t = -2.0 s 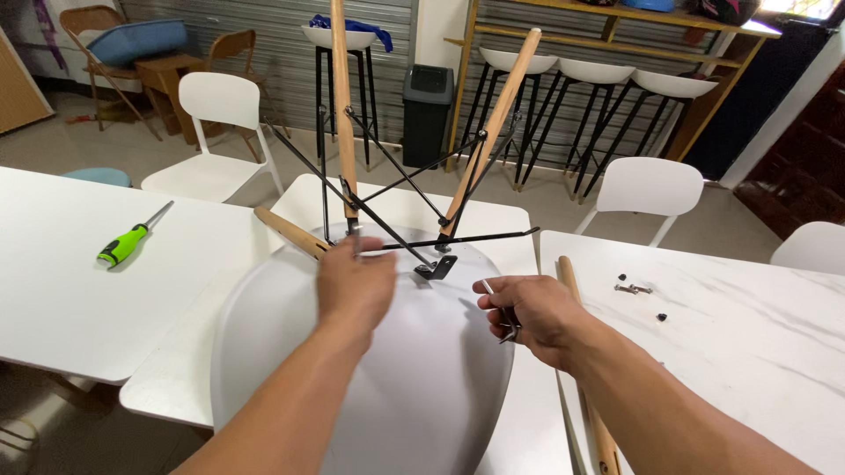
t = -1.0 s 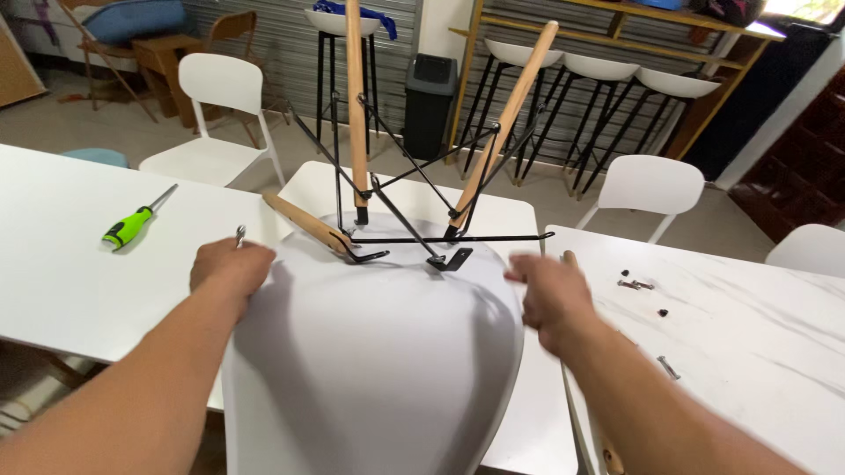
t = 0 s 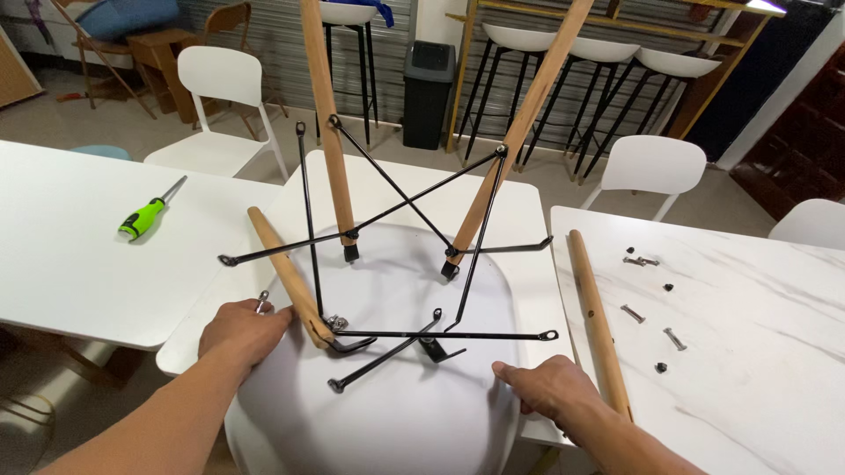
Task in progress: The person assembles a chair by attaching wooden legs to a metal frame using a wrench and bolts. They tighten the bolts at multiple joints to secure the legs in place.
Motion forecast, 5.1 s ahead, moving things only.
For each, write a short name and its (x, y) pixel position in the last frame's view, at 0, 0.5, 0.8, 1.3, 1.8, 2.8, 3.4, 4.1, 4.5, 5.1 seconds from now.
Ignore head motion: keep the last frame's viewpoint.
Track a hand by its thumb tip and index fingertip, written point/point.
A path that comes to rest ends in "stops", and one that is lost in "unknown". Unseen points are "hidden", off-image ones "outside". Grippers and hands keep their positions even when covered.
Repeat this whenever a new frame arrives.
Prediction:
white shell chair with wooden legs and black braces: (389, 323) (391, 326) (391, 320) (370, 316) (382, 332) (427, 317) (421, 298) (476, 283) (495, 281) (520, 276)
small silver wrench: (261, 303) (271, 314) (259, 310) (257, 339) (338, 292) (486, 141) (493, 141) (482, 192) (483, 187) (487, 180)
silver hex key: hidden (558, 399) (550, 401) (529, 398) (560, 402) (541, 220) (533, 166) (534, 149) (511, 160) (518, 177)
left hand: (296, 313)/(274, 321) (293, 322)/(275, 335) (290, 318)/(269, 321) (281, 349)/(276, 369) (354, 306)/(357, 308) (495, 166)/(484, 170) (482, 161)/(485, 175) (490, 181)/(492, 188) (486, 168)/(483, 178) (490, 173)/(492, 179)
right hand: (498, 368)/(527, 407) (515, 347)/(526, 384) (521, 346)/(520, 378) (488, 344)/(493, 376) (520, 355)/(525, 375) (543, 217)/(523, 228) (540, 170)/(519, 179) (541, 157)/(521, 158) (520, 166)/(497, 171) (528, 183)/(505, 190)

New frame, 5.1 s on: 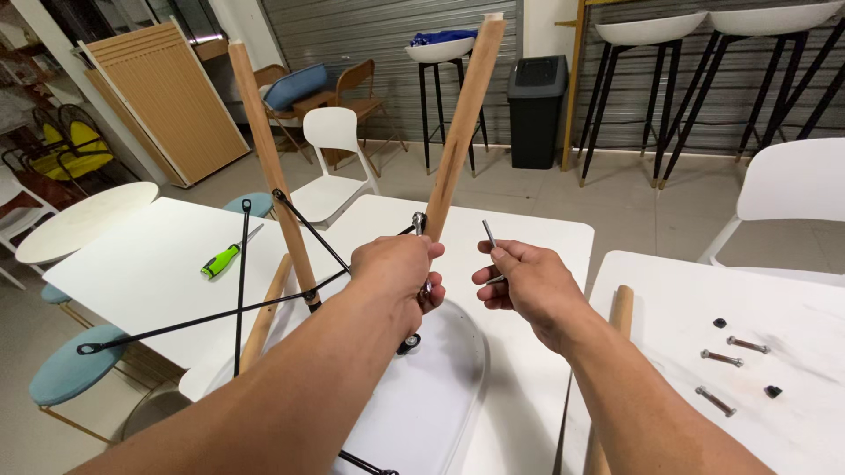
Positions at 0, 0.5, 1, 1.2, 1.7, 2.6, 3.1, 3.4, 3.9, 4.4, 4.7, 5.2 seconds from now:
white shell chair with wooden legs and black braces: (396, 385) (399, 385) (369, 369) stops
small silver wrench: (421, 251) (414, 238) (421, 230) (417, 233) (418, 223) (400, 236) stops
silver hex key: (491, 240) (486, 238) (482, 240) (484, 242) (477, 246) (465, 230) (446, 227) (443, 227) (441, 223) (441, 226) (446, 227) (446, 231)
left hand: (420, 243)/(432, 248) (414, 244)/(422, 247) (424, 243)/(427, 246) (418, 241)/(426, 249) (420, 241)/(430, 248) (399, 252)/(397, 242) (399, 251)/(397, 248) (400, 248)/(395, 248) (404, 245)/(398, 243) (401, 252)/(403, 246) (400, 253)/(400, 244) (404, 247)/(405, 249)
right hand: (499, 249)/(480, 254) (495, 251)/(477, 258) (491, 254)/(474, 262) (493, 255)/(475, 263) (486, 259)/(470, 268) (482, 236)/(475, 245) (464, 233)/(456, 238) (459, 236)/(452, 237) (455, 231)/(450, 239) (457, 226)/(450, 236) (463, 221)/(450, 235) (457, 230)/(453, 254)

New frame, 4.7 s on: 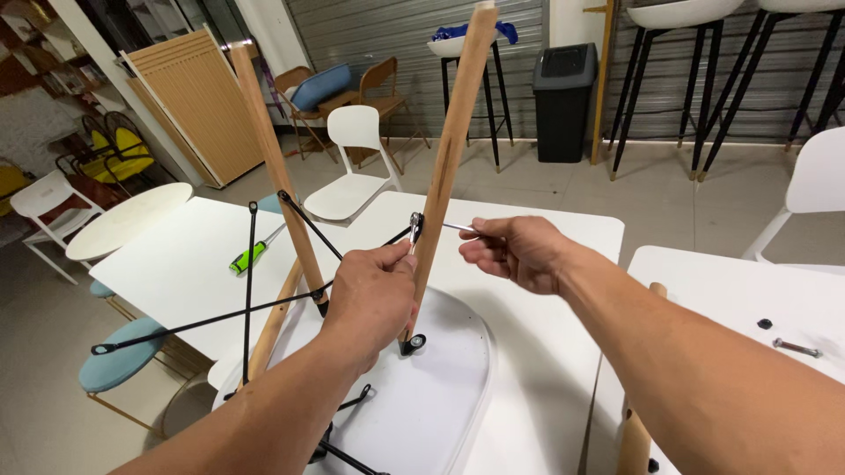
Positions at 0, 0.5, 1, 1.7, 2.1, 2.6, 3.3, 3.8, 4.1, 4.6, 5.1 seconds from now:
right hand: (478, 221)/(465, 236) (472, 231)/(468, 256) (484, 222)/(482, 225) (501, 209)/(488, 218) (486, 239)/(479, 242) (484, 227)/(487, 227) (487, 208)/(481, 217) (480, 218)/(470, 228) (484, 211)/(469, 222) (486, 208)/(480, 212) (501, 199)/(491, 213)

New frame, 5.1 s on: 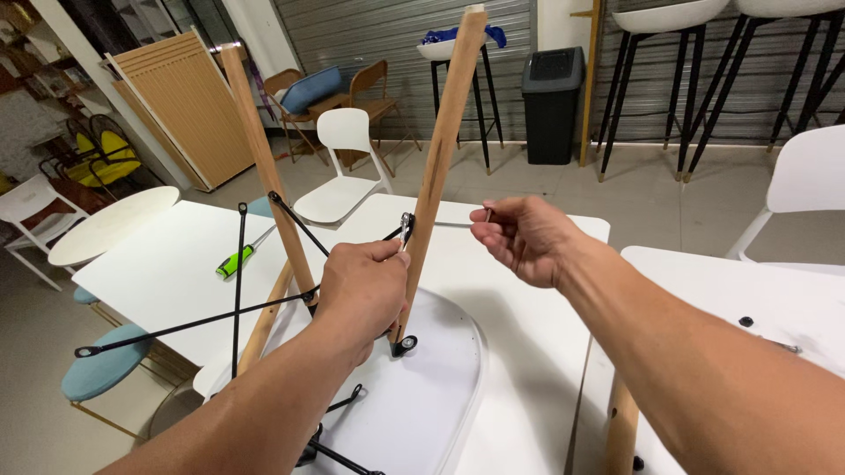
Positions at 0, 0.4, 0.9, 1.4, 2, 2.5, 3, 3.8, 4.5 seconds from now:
small silver wrench: (404, 235) (405, 236) (403, 235) (403, 235) (402, 239) (403, 236) (376, 236) (373, 207) (362, 212)
silver hex key: (462, 224) (459, 228) (454, 226) (455, 224) (460, 228) (458, 228) (480, 209) (466, 207) (466, 208)
left hand: (405, 252)/(404, 248) (404, 258)/(405, 249) (403, 253)/(402, 247) (402, 255)/(402, 250) (403, 257)/(403, 250) (404, 257)/(406, 249) (385, 256)/(391, 258) (398, 217)/(398, 232) (399, 220)/(397, 229)
right hand: (490, 203)/(480, 216) (484, 213)/(474, 219) (470, 239)/(463, 231) (464, 228)/(467, 231) (474, 219)/(469, 197) (480, 235)/(480, 226) (491, 231)/(486, 212) (432, 226)/(433, 229) (433, 226)/(434, 229)

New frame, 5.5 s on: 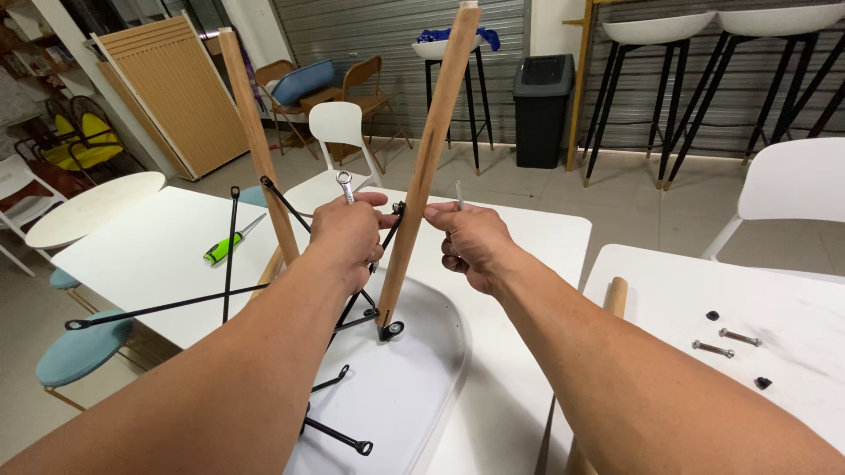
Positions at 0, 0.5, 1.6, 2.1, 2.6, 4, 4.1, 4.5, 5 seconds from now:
small silver wrench: (349, 195) (355, 195) (361, 194) (364, 192) (359, 192) (386, 250) (383, 256) (385, 252) (387, 271)
silver hex key: (459, 197) (460, 197) (460, 198) (461, 199) (461, 197) (438, 175) (440, 178) (452, 178) (447, 184)
left hand: (367, 219)/(384, 202) (398, 204)/(394, 211) (393, 210)/(395, 203) (392, 201)/(394, 213) (393, 200)/(392, 214) (375, 215)/(360, 222) (379, 213)/(361, 222) (379, 214)/(355, 220) (391, 206)/(365, 228)
right hand: (428, 211)/(427, 215) (428, 212)/(429, 216) (428, 213)/(428, 217) (427, 212)/(429, 217) (428, 212)/(429, 217) (395, 174)/(411, 204) (395, 176)/(414, 208) (410, 176)/(424, 204) (407, 180)/(418, 207)

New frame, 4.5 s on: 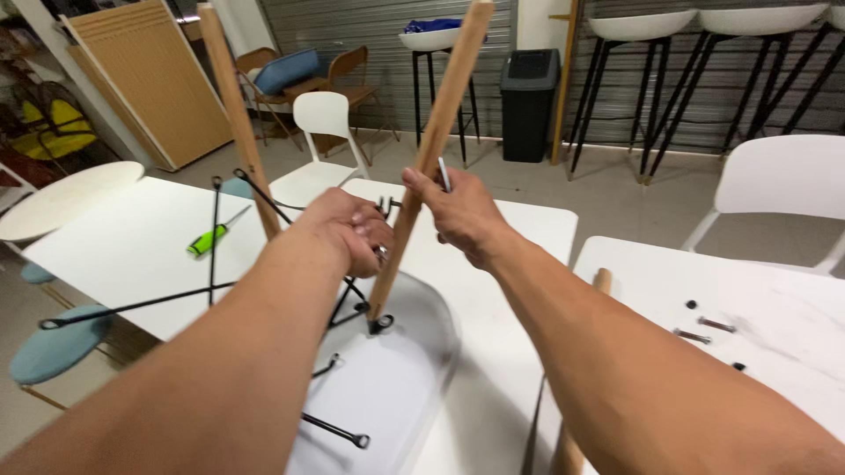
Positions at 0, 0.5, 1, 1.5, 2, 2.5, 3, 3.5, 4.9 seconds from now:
white shell chair with wooden legs and black braces: (341, 359) (339, 368) (336, 368) (338, 367) (337, 366) (355, 418) stops
small silver wrench: (378, 248) (380, 267) (384, 266) (384, 266) (391, 258) (378, 267) (407, 301) (430, 280) (413, 231)
silver hex key: (444, 175) (439, 181) (437, 179) (455, 205) (486, 216) (508, 216) (543, 230) (578, 230) (543, 225)
metal bolt: (395, 203) (388, 212) (415, 215) (422, 214) (442, 221) (458, 228) (474, 243) (502, 251) (493, 272)
left hand: (371, 211)/(347, 217) (383, 203)/(358, 224) (384, 207)/(365, 223) (387, 204)/(368, 224) (381, 204)/(368, 221) (376, 240)/(383, 220) (434, 254)/(445, 269) (467, 262)/(477, 251) (477, 257)/(468, 249)
right hand: (403, 173)/(416, 201) (399, 177)/(411, 204) (397, 176)/(411, 211) (430, 202)/(416, 221) (456, 219)/(453, 230) (473, 223)/(470, 231) (500, 227)/(484, 245) (524, 238)/(517, 248) (503, 225)/(510, 282)

